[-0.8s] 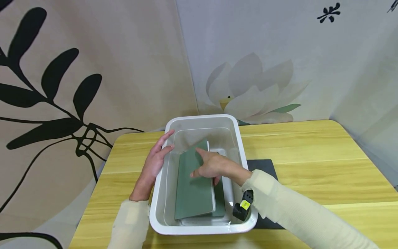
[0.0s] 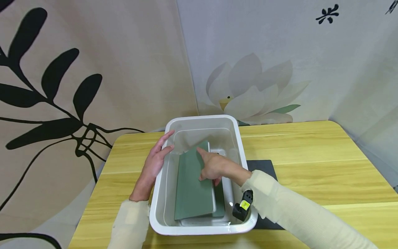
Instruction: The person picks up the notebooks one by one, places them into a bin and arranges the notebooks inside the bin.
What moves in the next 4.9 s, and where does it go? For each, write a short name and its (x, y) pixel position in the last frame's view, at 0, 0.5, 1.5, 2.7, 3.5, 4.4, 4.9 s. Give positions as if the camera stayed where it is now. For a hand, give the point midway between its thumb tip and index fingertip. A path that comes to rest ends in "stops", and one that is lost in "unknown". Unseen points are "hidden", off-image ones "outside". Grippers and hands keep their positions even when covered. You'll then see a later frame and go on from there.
green notebook: (194, 181) (195, 183) (196, 184) (197, 185) (198, 185) stops

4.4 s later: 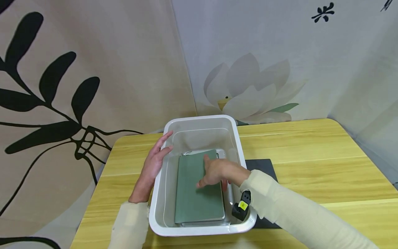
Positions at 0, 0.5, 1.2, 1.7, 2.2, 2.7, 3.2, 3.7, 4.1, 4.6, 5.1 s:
right hand: (198, 169) (198, 168) (195, 164) (190, 159) (189, 154) (195, 146) (214, 144) (241, 140) (252, 144) (260, 152) (260, 155)

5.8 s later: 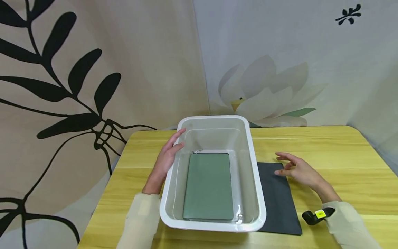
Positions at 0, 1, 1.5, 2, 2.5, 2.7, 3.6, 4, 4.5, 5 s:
right hand: (271, 162) (272, 167) (271, 168) (269, 169) (269, 169) (271, 168) (268, 174) (273, 178) (273, 182) (270, 186)

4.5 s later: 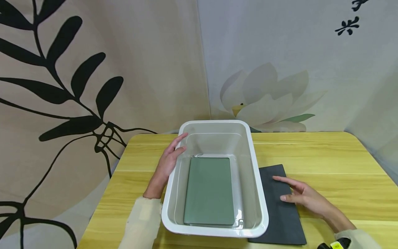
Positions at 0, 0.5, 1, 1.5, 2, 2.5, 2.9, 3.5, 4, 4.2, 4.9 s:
dark gray notebook: (269, 204) (269, 205) (269, 205) (270, 205) (270, 204) (270, 203) (272, 201) (276, 199) (281, 195) (284, 192) (290, 185)
right hand: (274, 186) (270, 191) (269, 191) (269, 191) (271, 188) (270, 186) (272, 184) (275, 180) (278, 175) (280, 173) (289, 168)

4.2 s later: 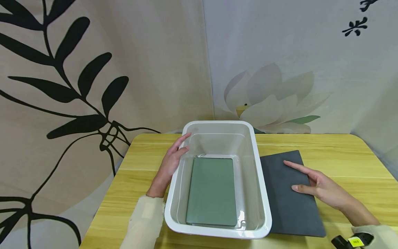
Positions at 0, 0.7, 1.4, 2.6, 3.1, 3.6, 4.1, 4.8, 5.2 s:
dark gray notebook: (287, 194) (295, 187) (299, 181) (309, 173) (312, 167) (314, 164) (315, 157) (306, 153) (300, 152)
right hand: (284, 174) (293, 169) (300, 163) (315, 154) (320, 149) (323, 144) (325, 137) (315, 133) (307, 132)

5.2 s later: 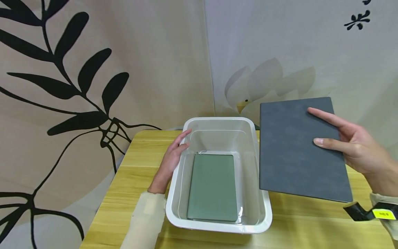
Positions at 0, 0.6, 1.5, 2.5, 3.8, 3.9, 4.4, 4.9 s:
dark gray notebook: (301, 148) (287, 145) (270, 143) (258, 143) (237, 145) (235, 145) (229, 147) (221, 151)
right hand: (309, 127) (294, 125) (275, 122) (260, 120) (237, 122) (235, 122) (229, 124) (221, 128)

